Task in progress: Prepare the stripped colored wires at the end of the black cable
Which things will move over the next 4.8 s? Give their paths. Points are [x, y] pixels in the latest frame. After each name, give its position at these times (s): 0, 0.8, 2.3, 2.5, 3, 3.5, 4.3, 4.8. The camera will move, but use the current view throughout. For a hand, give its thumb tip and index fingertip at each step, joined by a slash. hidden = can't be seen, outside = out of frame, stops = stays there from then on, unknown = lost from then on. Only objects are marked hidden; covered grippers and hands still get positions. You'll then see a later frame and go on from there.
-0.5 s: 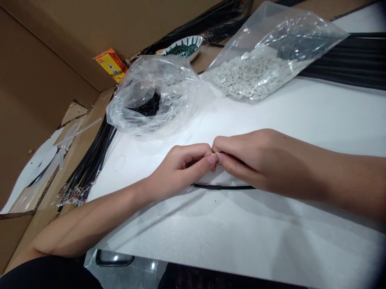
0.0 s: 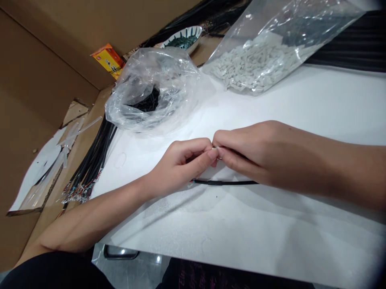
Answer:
right hand: [219, 153]/[231, 158] [221, 152]/[232, 156] [220, 150]/[232, 155] [220, 151]/[231, 154] [228, 154]/[231, 147] [223, 152]/[228, 150] [219, 153]/[232, 157] [218, 152]/[232, 158]

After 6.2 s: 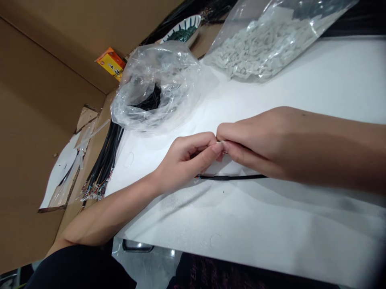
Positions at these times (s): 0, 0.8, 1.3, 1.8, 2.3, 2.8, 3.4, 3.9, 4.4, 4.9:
right hand: [227, 148]/[237, 149] [215, 156]/[230, 150] [233, 160]/[237, 152] [226, 147]/[239, 151] stops

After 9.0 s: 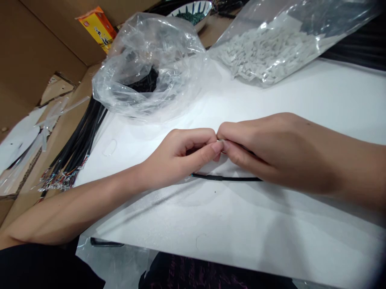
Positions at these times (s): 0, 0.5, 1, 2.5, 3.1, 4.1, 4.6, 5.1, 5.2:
left hand: [226, 150]/[215, 165] [227, 150]/[215, 164] [228, 149]/[215, 166] [228, 147]/[215, 164] [222, 145]/[216, 164] [220, 145]/[215, 164] [223, 146]/[217, 165] [219, 145]/[217, 164] [220, 145]/[217, 164]
right hand: [226, 146]/[239, 152] [225, 145]/[241, 153] [225, 147]/[238, 154] [225, 150]/[231, 151] [231, 146]/[232, 142] unknown

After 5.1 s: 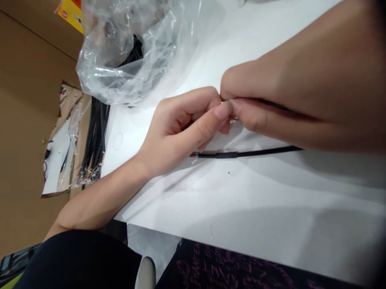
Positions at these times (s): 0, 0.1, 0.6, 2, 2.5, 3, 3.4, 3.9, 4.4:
left hand: [225, 109]/[226, 137] [226, 108]/[226, 137] [226, 108]/[224, 138] [229, 108]/[226, 138] [226, 108]/[229, 135] [229, 109]/[226, 136] [234, 107]/[224, 137] stops
right hand: [242, 106]/[240, 107] [240, 107]/[246, 98] [241, 107]/[235, 106] unknown

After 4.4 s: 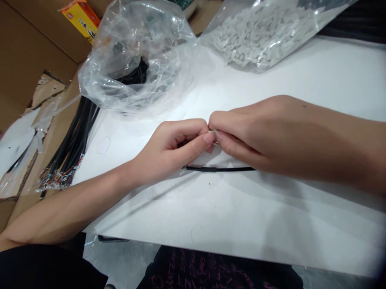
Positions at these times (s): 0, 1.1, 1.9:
right hand: [218, 138]/[228, 142] [219, 137]/[222, 130] [217, 133]/[244, 135]

